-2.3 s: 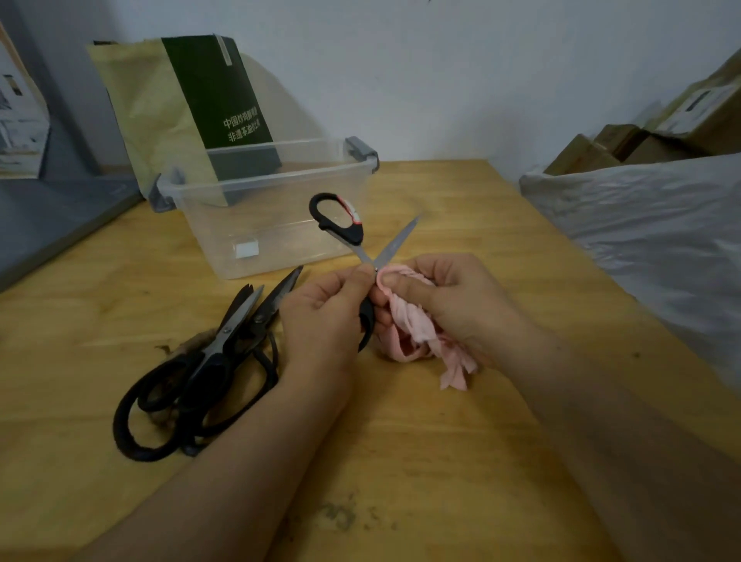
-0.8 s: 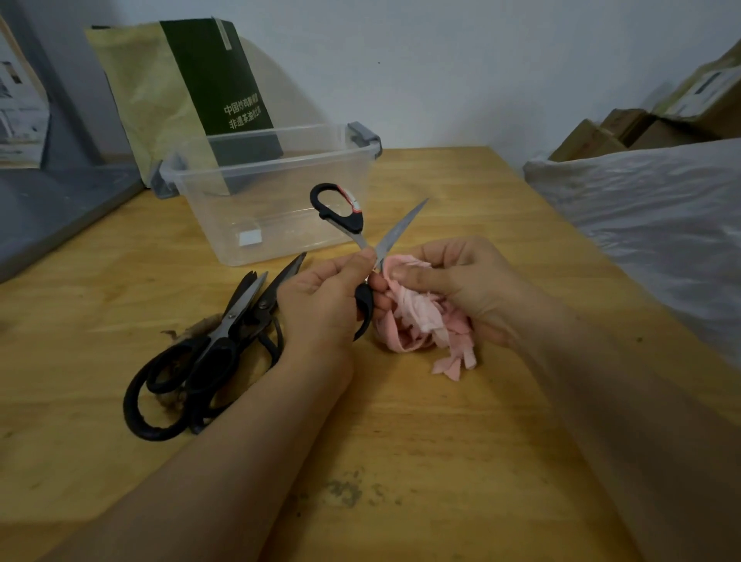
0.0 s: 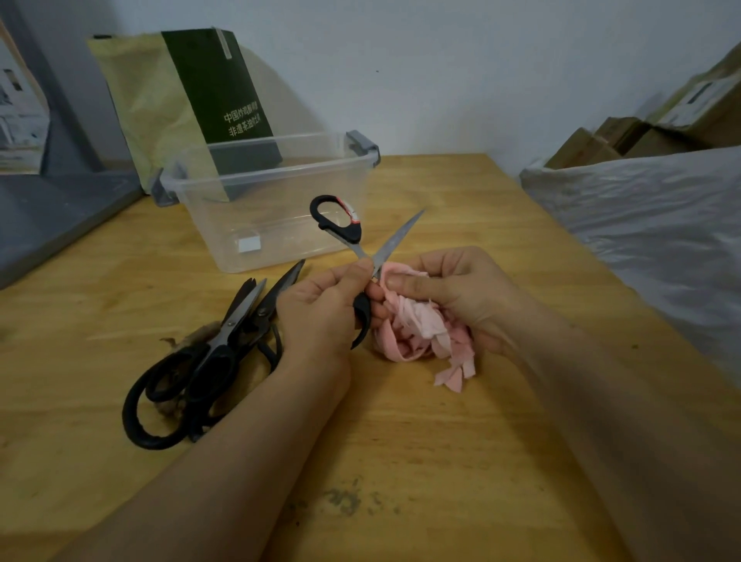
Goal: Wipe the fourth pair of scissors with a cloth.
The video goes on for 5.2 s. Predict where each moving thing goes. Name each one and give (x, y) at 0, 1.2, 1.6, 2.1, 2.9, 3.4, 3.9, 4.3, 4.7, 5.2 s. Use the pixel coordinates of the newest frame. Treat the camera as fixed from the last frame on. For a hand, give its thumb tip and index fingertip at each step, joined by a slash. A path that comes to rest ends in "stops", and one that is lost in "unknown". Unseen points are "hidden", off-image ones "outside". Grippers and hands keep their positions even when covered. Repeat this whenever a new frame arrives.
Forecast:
small black scissors with red and white handle trim: (370, 264) (363, 259) (355, 256) (365, 255) (381, 265) (379, 262) (379, 265) (378, 265) (384, 267) (375, 268)
pink cloth: (419, 322) (424, 322) (417, 321) (456, 322) (435, 315) (425, 317) (423, 320) (423, 321) (429, 316) (445, 304)
left hand: (369, 261)/(382, 278) (360, 255)/(373, 276) (353, 251)/(364, 274) (362, 250)/(369, 266) (373, 260)/(388, 280) (376, 265)/(392, 281) (376, 268)/(393, 276) (373, 269)/(390, 280) (377, 265)/(394, 282) (380, 264)/(390, 288)
right hand: (388, 289)/(380, 284) (391, 297)/(384, 282) (385, 292)/(378, 281) (408, 258)/(446, 295) (395, 270)/(396, 272) (384, 266)/(386, 286) (383, 273)/(387, 288) (383, 268)/(383, 284) (399, 251)/(395, 277) (429, 241)/(426, 251)

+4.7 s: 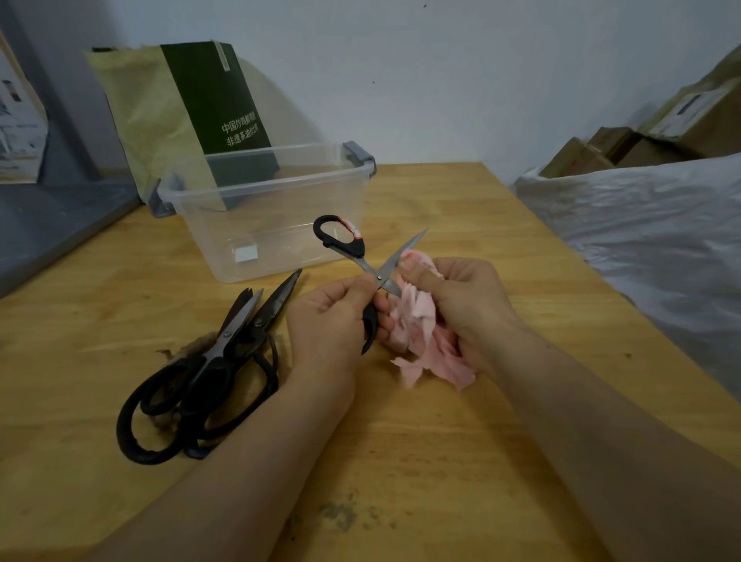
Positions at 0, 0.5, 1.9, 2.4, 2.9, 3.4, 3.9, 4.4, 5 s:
small black scissors with red and white handle trim: (380, 278) (371, 279) (392, 295) (390, 296) (383, 292) (389, 299) (388, 301) (397, 302) (373, 280)
pink cloth: (425, 327) (440, 314) (435, 317) (437, 314) (416, 316) (437, 311) (439, 308) (454, 309) (454, 293)
left hand: (373, 276)/(389, 294) (376, 275)/(385, 299) (394, 298)/(406, 305) (391, 296)/(403, 308) (388, 292)/(399, 310) (389, 296)/(400, 306) (388, 296)/(398, 306) (396, 297)/(406, 314) (369, 275)/(384, 298)
right hand: (394, 263)/(391, 288) (424, 252)/(421, 261) (412, 281)/(396, 278) (428, 271)/(410, 267) (406, 271)/(386, 274) (430, 267)/(415, 268) (433, 268)/(420, 271) (444, 275)/(436, 281) (449, 245)/(432, 254)

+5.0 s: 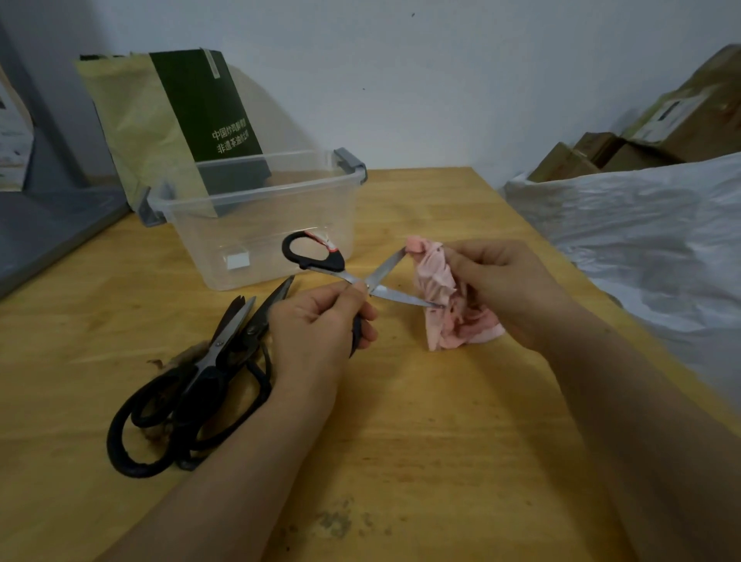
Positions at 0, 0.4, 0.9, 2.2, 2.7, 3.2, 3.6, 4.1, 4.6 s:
small black scissors with red and white handle trim: (366, 286) (373, 288) (354, 284) (377, 302) (369, 297) (368, 291) (366, 289) (369, 283) (372, 287)
pink cloth: (446, 298) (416, 330) (432, 333) (445, 324) (458, 293) (424, 337) (417, 339) (413, 331) (420, 342)
left hand: (362, 281)/(377, 304) (368, 288)/(385, 312) (348, 281)/(361, 301) (373, 294)/(382, 329) (364, 290)/(377, 321) (357, 295)/(377, 316) (355, 294)/(378, 313) (369, 292)/(389, 291) (364, 289)/(376, 292)
right hand: (440, 251)/(424, 260) (372, 289)/(384, 321) (409, 315)/(410, 317) (404, 269)/(399, 255) (462, 239)/(464, 233) (401, 305)/(387, 297) (377, 299)/(379, 293) (369, 283)/(374, 309) (372, 300)/(376, 310)

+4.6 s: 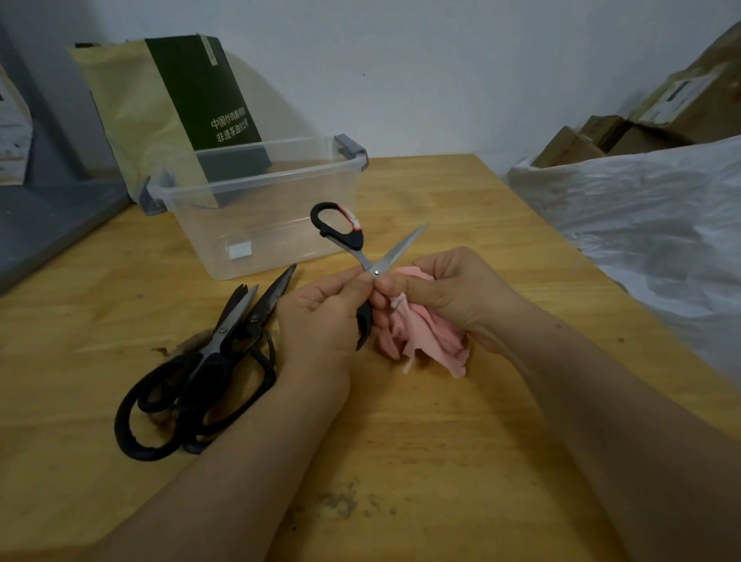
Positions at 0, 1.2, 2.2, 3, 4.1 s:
small black scissors with red and white handle trim: (374, 272) (368, 276) (372, 282) (330, 259) (330, 228)
pink cloth: (423, 327) (423, 289) (420, 317) (440, 324) (399, 339)
left hand: (366, 275)/(378, 277) (357, 280)/(369, 275) (372, 288)/(394, 301) (320, 265)/(344, 261) (341, 245)/(342, 236)
right hand: (374, 285)/(378, 295) (410, 233)/(386, 227) (371, 270)/(378, 273) (400, 279)/(406, 285) (377, 277)/(369, 300)

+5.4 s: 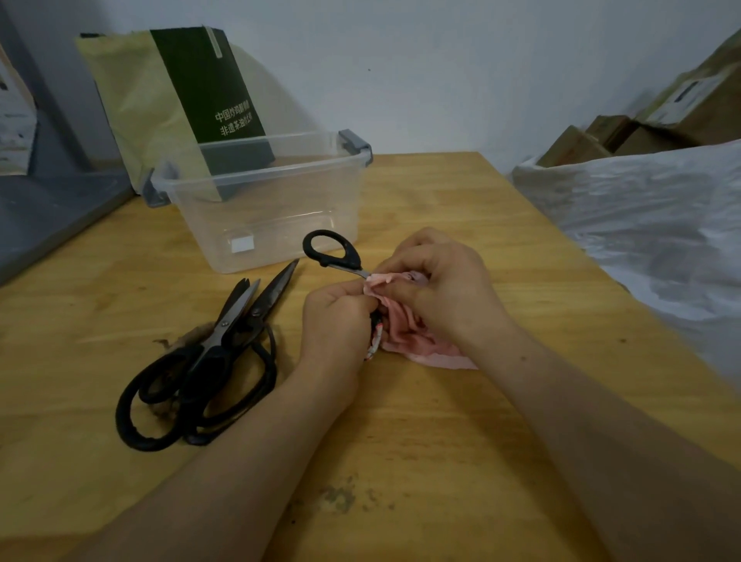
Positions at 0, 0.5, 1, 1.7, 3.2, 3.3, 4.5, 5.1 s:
small black scissors with red and white handle trim: (366, 276) (368, 280) (364, 280) (366, 280) (384, 290) (387, 286) (368, 283) (383, 273)
pink cloth: (410, 328) (412, 334) (411, 337) (420, 348) (433, 337) (443, 328) (420, 337) (444, 332)
left hand: (375, 302)/(403, 297) (372, 300)/(393, 298) (370, 307)/(388, 302) (367, 291)/(374, 292) (367, 288)/(396, 306) (365, 286)/(395, 308) (352, 255)/(395, 296) (386, 274)/(404, 290)
right hand: (365, 282)/(366, 275) (381, 279)/(367, 273) (369, 274)/(366, 277) (370, 286)/(369, 287) (402, 252)/(400, 255) (417, 241)/(413, 244) (382, 277)/(381, 276) (388, 279)/(409, 269)

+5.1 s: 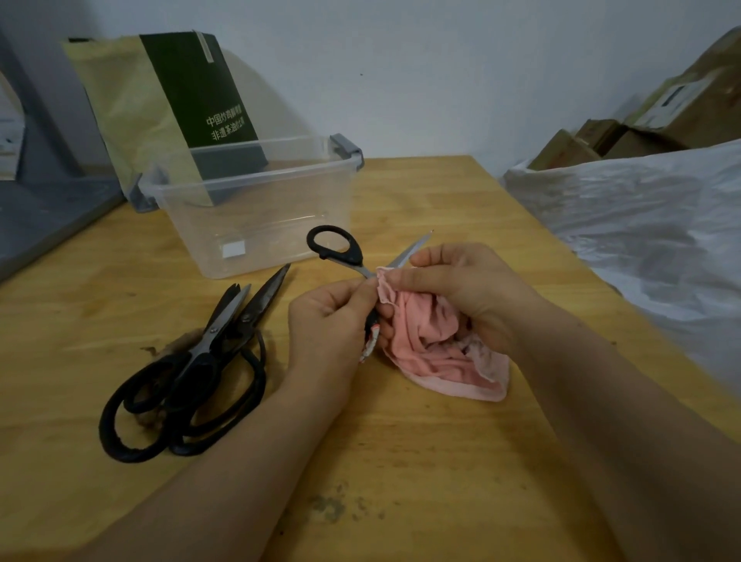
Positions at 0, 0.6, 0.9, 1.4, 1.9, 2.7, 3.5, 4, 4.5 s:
small black scissors with red and white handle trim: (374, 277) (382, 282) (362, 276) (327, 257) (369, 264) (379, 264) (383, 277) (387, 282) (371, 274)
pink cloth: (435, 336) (442, 339) (444, 340) (464, 343) (416, 279) (403, 284) (411, 275) (420, 274) (415, 280)
left hand: (377, 279)/(395, 295) (376, 281)/(394, 311) (359, 275)/(371, 302) (322, 256)/(334, 280) (364, 263)/(378, 297) (380, 272)/(400, 300) (377, 276)/(393, 307) (380, 278)/(394, 317) (363, 276)/(384, 307)
right hand: (379, 283)/(401, 273) (385, 292)/(413, 262) (385, 302)/(409, 266) (406, 302)/(425, 266) (412, 238)/(404, 243) (387, 260)/(385, 271) (405, 251)/(399, 258) (417, 247)/(410, 257) (410, 247)/(398, 264)

